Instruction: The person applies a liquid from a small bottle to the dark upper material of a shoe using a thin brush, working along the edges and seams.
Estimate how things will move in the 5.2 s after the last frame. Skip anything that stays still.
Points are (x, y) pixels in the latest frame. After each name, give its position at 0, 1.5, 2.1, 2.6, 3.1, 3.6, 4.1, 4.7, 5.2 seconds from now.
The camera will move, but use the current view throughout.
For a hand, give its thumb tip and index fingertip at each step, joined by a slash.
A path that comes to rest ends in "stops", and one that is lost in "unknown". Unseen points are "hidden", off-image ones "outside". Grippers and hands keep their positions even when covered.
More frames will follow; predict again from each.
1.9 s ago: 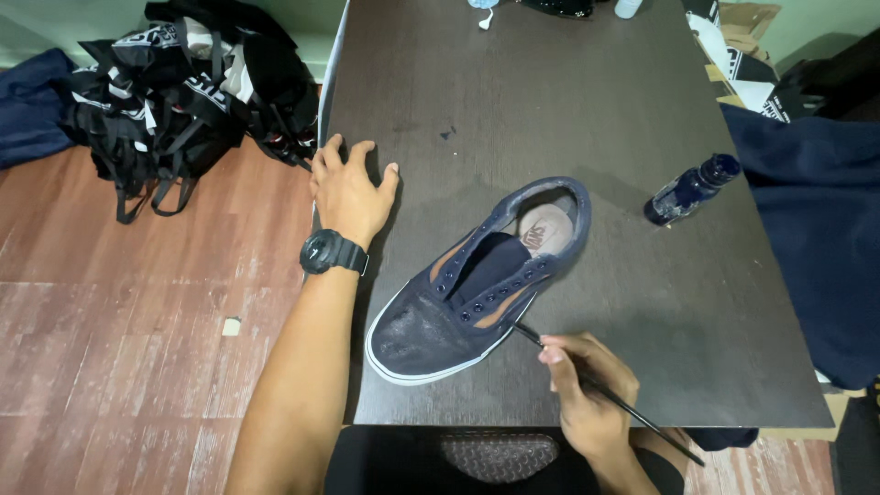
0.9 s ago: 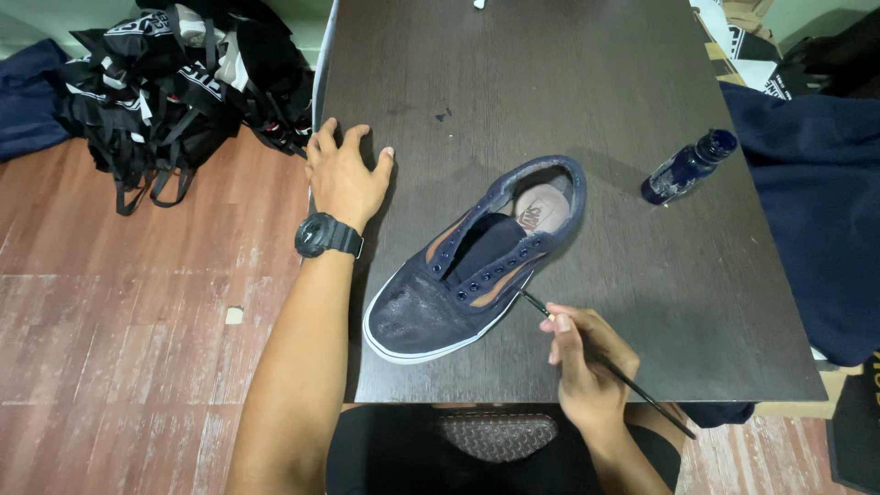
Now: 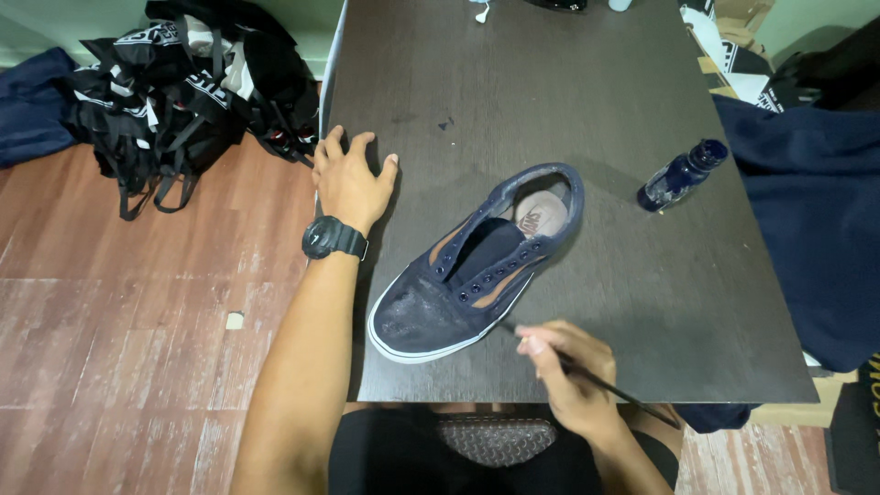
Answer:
thin black paintbrush with tan band: (588, 375) (748, 137) (728, 147) (776, 123) (796, 216) (658, 255) (627, 328) (632, 330) (620, 339)
right hand: (537, 340)/(522, 344) (746, 139)/(747, 124) (733, 128)/(732, 138) (806, 92)/(828, 128) (876, 237)/(874, 226) (643, 256)/(638, 231) (566, 304)/(561, 298) (574, 295)/(566, 291) (573, 299)/(566, 296)

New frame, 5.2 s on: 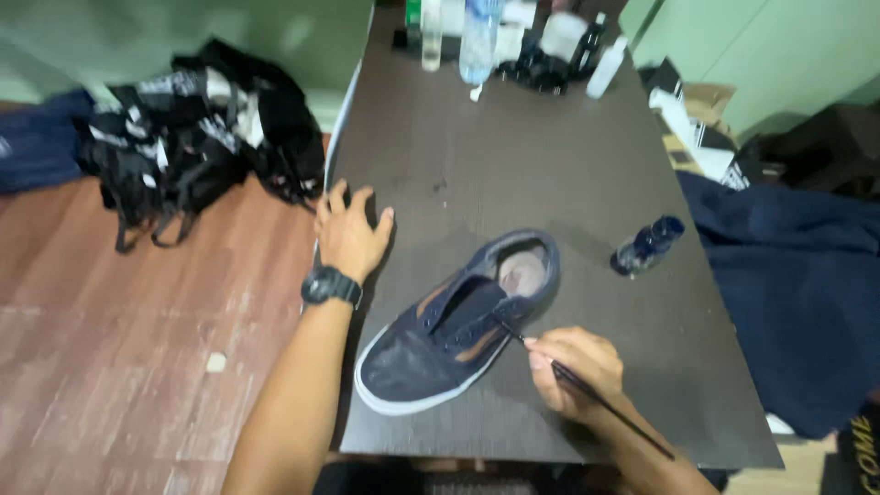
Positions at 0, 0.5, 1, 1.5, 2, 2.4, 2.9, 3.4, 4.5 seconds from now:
thin black paintbrush with tan band: (584, 389) (603, 385) (618, 386) (611, 384) (641, 382) (619, 385) (627, 389) (618, 380) (574, 396)
right hand: (543, 349)/(537, 346) (554, 339)/(545, 334) (564, 333)/(556, 333) (557, 331)/(549, 333) (585, 322)/(571, 323) (568, 330)/(556, 329) (573, 339)/(561, 340) (573, 338)/(564, 336) (535, 353)/(524, 347)

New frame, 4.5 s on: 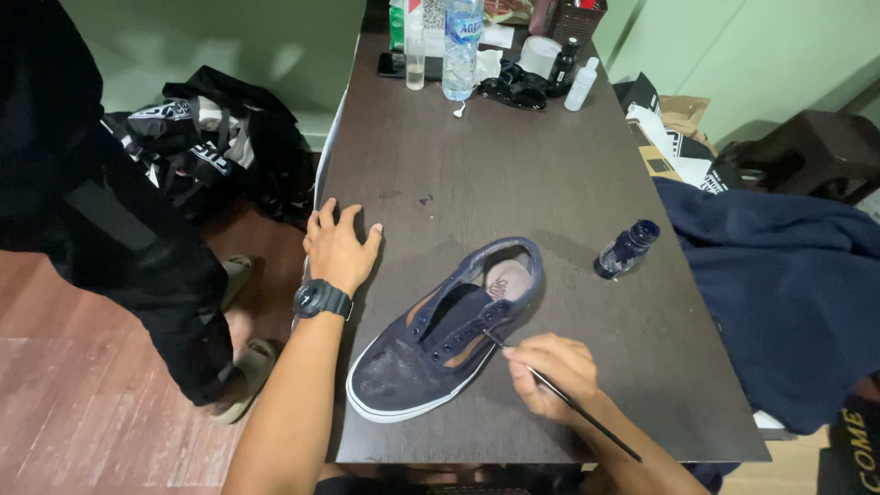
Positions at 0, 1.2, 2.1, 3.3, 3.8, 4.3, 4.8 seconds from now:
thin black paintbrush with tan band: (560, 395) (543, 398) (723, 260) (674, 208) (819, 192) (608, 364) (569, 376)
left hand: (376, 223)/(357, 205) (377, 224)/(358, 204) (329, 359)/(358, 319) (501, 349)/(511, 317) (360, 209)/(359, 209) (366, 214)/(369, 213) (377, 217)/(374, 227)
right hand: (520, 354)/(510, 349) (510, 358)/(501, 356) (714, 243)/(710, 248) (664, 200)/(674, 224) (821, 167)/(802, 185) (673, 354)/(645, 363) (593, 368)/(574, 385)

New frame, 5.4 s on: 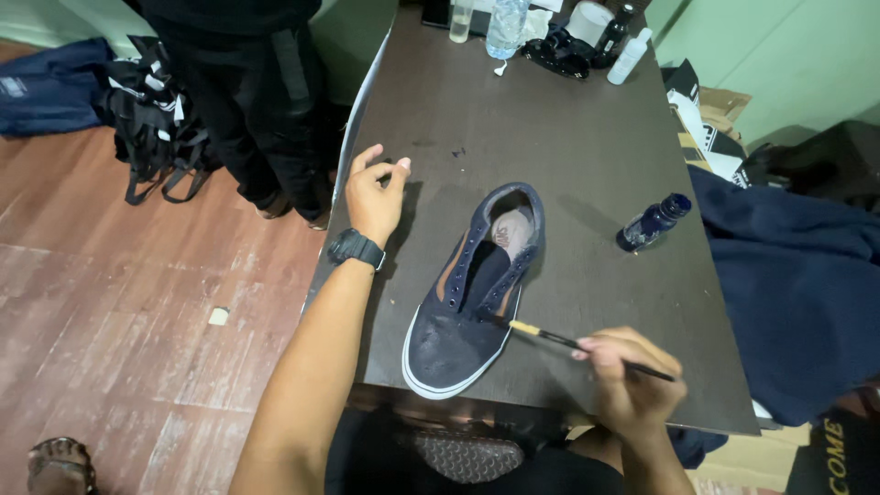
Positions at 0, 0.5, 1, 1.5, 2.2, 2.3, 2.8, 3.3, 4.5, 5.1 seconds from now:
thin black paintbrush with tan band: (577, 346) (567, 344) (580, 355) (590, 355) (583, 353) (590, 341) (595, 343) (587, 342) (611, 331) (618, 289)
left hand: (404, 161)/(405, 174) (402, 161)/(401, 170) (402, 162)/(403, 169) (403, 163)/(403, 169) (403, 163)/(404, 168) (402, 163)/(404, 169) (402, 162)/(402, 169) (401, 162)/(402, 168) (404, 167)/(404, 171) (459, 184)/(476, 178)
right hand: (602, 341)/(588, 351) (590, 346)/(577, 345) (606, 356)/(589, 360) (618, 356)/(600, 356) (616, 353)/(596, 357) (615, 341)/(597, 348) (620, 346)/(600, 345) (613, 346)/(597, 347) (652, 328)/(624, 334) (655, 291)/(630, 304)

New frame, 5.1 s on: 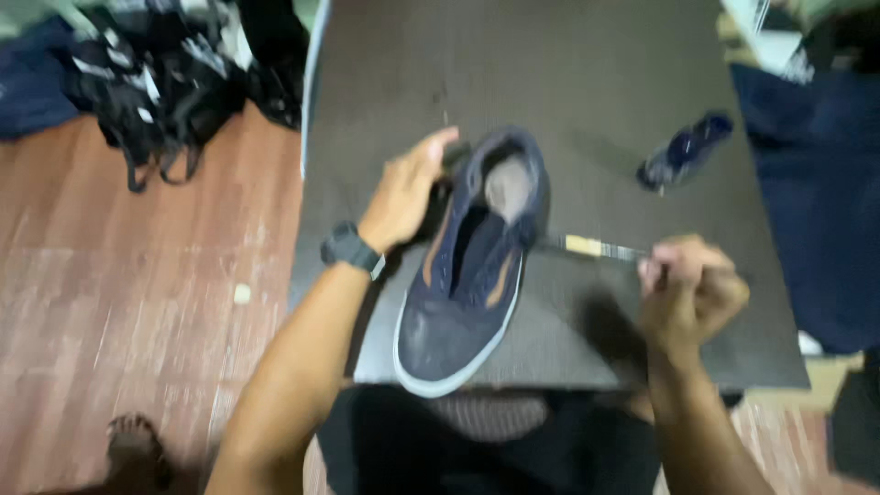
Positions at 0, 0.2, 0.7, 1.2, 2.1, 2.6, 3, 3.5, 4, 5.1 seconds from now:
thin black paintbrush with tan band: (635, 256) (628, 279) (655, 289) (645, 286) (668, 249) (660, 225) (671, 225) (668, 226) (672, 216) (758, 102)
left hand: (432, 151)/(457, 137) (447, 158)/(475, 145) (442, 151)/(472, 153) (422, 136)/(461, 142) (366, 117)/(357, 104) (373, 135)/(357, 119) (376, 135)/(362, 126) (377, 135)/(364, 126) (342, 109)/(338, 112) (340, 98)/(339, 100)
right hand: (681, 256)/(651, 272) (674, 279)/(646, 289) (710, 296)/(683, 294) (705, 299)/(678, 295) (736, 240)/(694, 248) (739, 197)/(706, 215) (728, 202)/(690, 219) (721, 201)/(684, 217) (731, 192)/(694, 211) (743, 84)/(773, 113)

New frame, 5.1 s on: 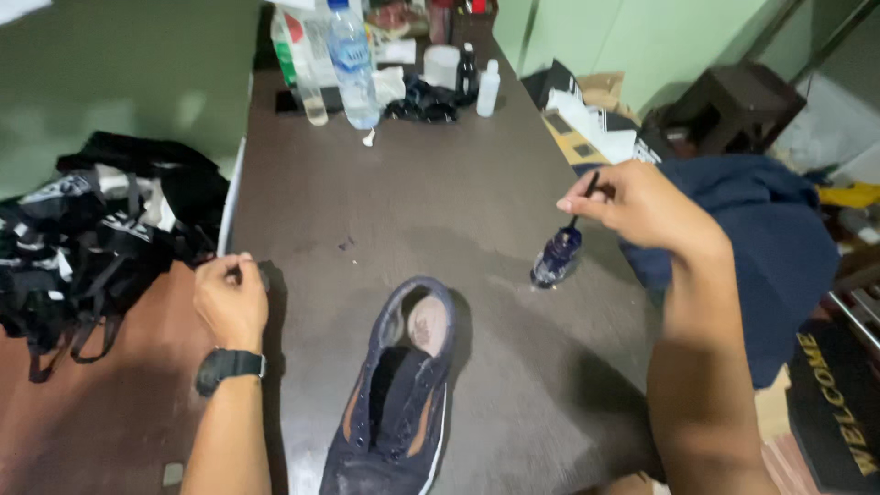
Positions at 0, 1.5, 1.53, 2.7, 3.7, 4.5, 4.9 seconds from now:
thin black paintbrush with tan band: (577, 213) (549, 303) (553, 304) (542, 325) (548, 353) (544, 320) (547, 314)
right hand: (562, 202)/(591, 219) (547, 304)/(538, 299) (543, 306)/(541, 301) (517, 339)/(509, 337) (518, 355)/(504, 360) (514, 320)/(509, 327) (513, 315)/(508, 322)

